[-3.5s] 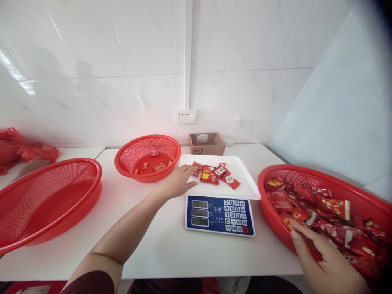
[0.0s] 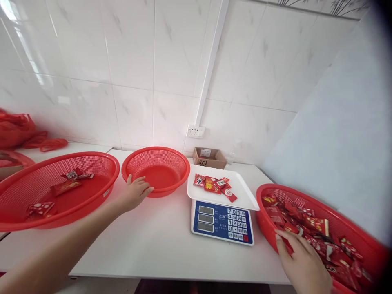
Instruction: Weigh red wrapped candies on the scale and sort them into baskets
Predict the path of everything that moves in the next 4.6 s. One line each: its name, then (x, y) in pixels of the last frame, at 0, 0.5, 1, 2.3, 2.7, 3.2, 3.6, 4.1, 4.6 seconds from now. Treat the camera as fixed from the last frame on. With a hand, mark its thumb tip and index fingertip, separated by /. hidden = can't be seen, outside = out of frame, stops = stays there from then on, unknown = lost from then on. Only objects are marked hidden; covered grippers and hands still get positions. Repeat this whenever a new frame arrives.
red plastic basket: (156, 171) (159, 167) (158, 162) (162, 165) stops
red candy with black-and-white lettering: (200, 180) (200, 180) (201, 173) (158, 169) stops
red candy with yellow print: (211, 186) (211, 186) (211, 186) (215, 184) (194, 182) (170, 179) stops
red candy with white rectangular label: (221, 183) hidden hidden (227, 181) (224, 185) (213, 164) (179, 154) hidden hidden
flat red packet with round white logo: (230, 194) (230, 194) (230, 194) (230, 194) (230, 194) (230, 194) (227, 192) (224, 190) (206, 171)
left hand: (153, 187)/(150, 195) (174, 190)/(175, 183) (171, 193)/(177, 188) (213, 185)/(219, 177) (187, 168)/(191, 164) (212, 175)/(208, 157) (181, 151)/(182, 151) (184, 164)/(185, 160) (211, 167)/(210, 165)
right hand: (279, 238)/(277, 232) (219, 192)/(217, 183) (197, 175)/(195, 168) (228, 180)/(222, 177) (226, 189)/(220, 180) (212, 167)/(207, 163) (181, 158)/(180, 145) (226, 194)/(217, 185) (234, 174)/(228, 160)

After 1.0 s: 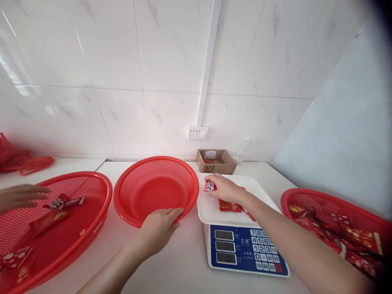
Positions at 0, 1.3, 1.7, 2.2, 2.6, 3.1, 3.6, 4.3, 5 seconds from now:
red candy with black-and-white lettering: (210, 185) (158, 185) stops
red candy with yellow print: (229, 207) (228, 197) (203, 196) (174, 195) stops
red candy with white rectangular label: hidden (243, 193) (240, 198) (225, 175) (182, 167) hidden hidden hidden hidden
flat red packet with round white logo: (251, 212) (251, 212) (251, 212) (251, 212) (247, 210) (242, 207) (218, 187) (141, 194) (141, 194)
left hand: (178, 223)/(185, 212) (228, 201)/(234, 189) (194, 184)/(198, 177) (228, 193)/(219, 168) (185, 165)/(186, 163) (190, 180)/(191, 173) (226, 184)/(224, 179) (197, 193)/(194, 185) (213, 192)/(210, 181)
right hand: (208, 191)/(203, 181) (245, 193)/(237, 188) (245, 206)/(234, 192) (224, 180)/(218, 174) (186, 174)/(182, 156) (248, 213)/(232, 200) (258, 192)/(246, 171) (337, 247)/(318, 231) (347, 259)/(324, 244)

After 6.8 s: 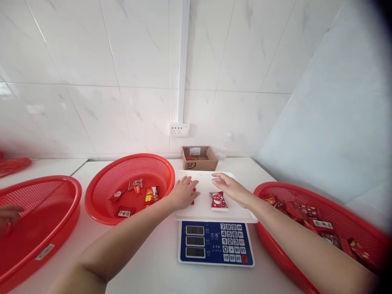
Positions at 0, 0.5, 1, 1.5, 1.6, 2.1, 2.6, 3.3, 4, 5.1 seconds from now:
dark red candy with white characters: (192, 196) (193, 196) (193, 194) (193, 194) (193, 194) (193, 194) (190, 195) (184, 202) (187, 203) (191, 205)
small orange-red candy: hidden hidden (188, 204) (191, 213) (190, 214) (186, 210) hidden hidden (179, 219) (186, 222)
square red packet with gold print: hidden hidden hidden (278, 216) (284, 212) (245, 183) (203, 192) (200, 193) (194, 194) (194, 194)
left hand: (198, 191)/(199, 183) (193, 184)/(194, 185) (189, 194)/(191, 196) (193, 202)/(197, 202) (193, 202)/(196, 202) (196, 209)/(197, 202) (194, 201)/(193, 190) (190, 206)/(188, 196) (180, 193)/(191, 202) (193, 202)/(194, 211)
right hand: (213, 181)/(210, 176) (220, 208)/(208, 197) (269, 193)/(261, 185) (286, 213)/(277, 206) (294, 207)/(286, 200) (256, 177)/(250, 172) (214, 201)/(205, 196) (206, 198)/(202, 188) (306, 222)/(302, 213) (286, 223)/(282, 223)

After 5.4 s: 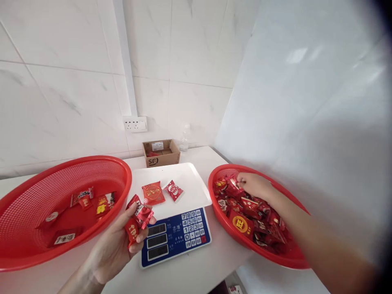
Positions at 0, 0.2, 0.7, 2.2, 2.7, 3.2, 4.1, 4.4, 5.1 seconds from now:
dark red candy with white characters: (138, 209) (139, 211) (119, 223) (116, 212) (117, 220) (104, 226) (160, 284) (180, 288) (184, 285)
small orange-red candy: (133, 230) (132, 232) (108, 244) (107, 237) (105, 241) (92, 248) hidden hidden hidden
dark red candy with pale lettering: (233, 183) (210, 170) (166, 183) stops
red and gold candy packet: hidden hidden hidden (241, 206) (217, 182) (184, 188) stops
left hand: (141, 204)/(143, 213) (137, 205)/(145, 215) (115, 211)/(126, 219) (111, 210)/(122, 215) (112, 210)/(123, 217) (101, 215)/(112, 222) (166, 292)/(175, 277) outside/(183, 263) outside/(193, 258)
right hand: (240, 183)/(240, 185) (216, 172)/(217, 174) (173, 174)/(172, 176) (243, 212)/(235, 206) (217, 183)/(213, 178) (185, 188)/(180, 175) (183, 250)/(163, 255) (174, 243)/(161, 254) (181, 242)/(170, 244)

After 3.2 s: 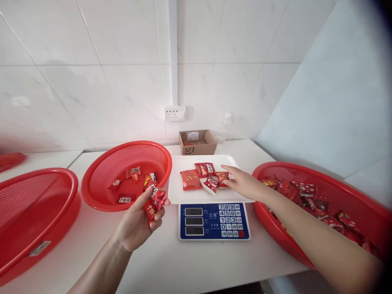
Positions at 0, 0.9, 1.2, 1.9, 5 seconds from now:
red plastic basket: (32, 219) (32, 219) (32, 219) (32, 219) (129, 174)
dark red candy with white characters: (157, 197) (204, 256) (223, 267) (226, 266) hidden
left hand: (154, 188)/(163, 195) (212, 264)/(219, 255) (226, 284)/(223, 247) (228, 290)/(234, 246) (80, 186)/(91, 178)
right hand: (224, 179)/(218, 166) (225, 236)/(202, 234) (217, 227)/(203, 233) (222, 228)/(210, 226) unknown

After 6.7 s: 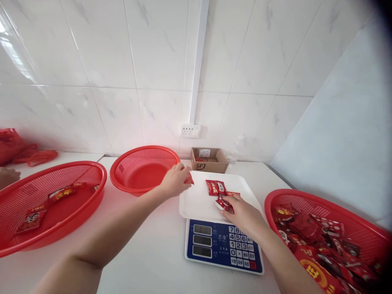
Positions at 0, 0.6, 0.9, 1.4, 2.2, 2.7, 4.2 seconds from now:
red and white candy packet: (224, 204) hidden hidden hidden (222, 202) (217, 197) (135, 182)
square red packet with gold print: (188, 178) (146, 186) (146, 186) (146, 186) (146, 186) (146, 186) hidden
dark red candy with pale lettering: (213, 188) (210, 185) hidden hidden hidden (211, 178) (152, 179)
dark red candy with white label: (221, 188) (221, 188) (223, 187) (230, 187) (225, 183) hidden (137, 173)
red and gold candy packet: (233, 196) (230, 197) (232, 198) (242, 197) (232, 188) (229, 186) (166, 171)
left hand: (189, 184)/(190, 171) (213, 186)/(216, 181) (226, 185)/(217, 179) (228, 195)/(224, 188) (231, 204)/(235, 188) (223, 179)/(224, 183) (196, 191)/(197, 178)
right hand: (223, 208)/(222, 199) (223, 196)/(222, 188) (227, 196)/(232, 193) (241, 195)/(240, 197) (229, 186)/(226, 180) (222, 182)/(221, 177) (219, 192)/(219, 174)

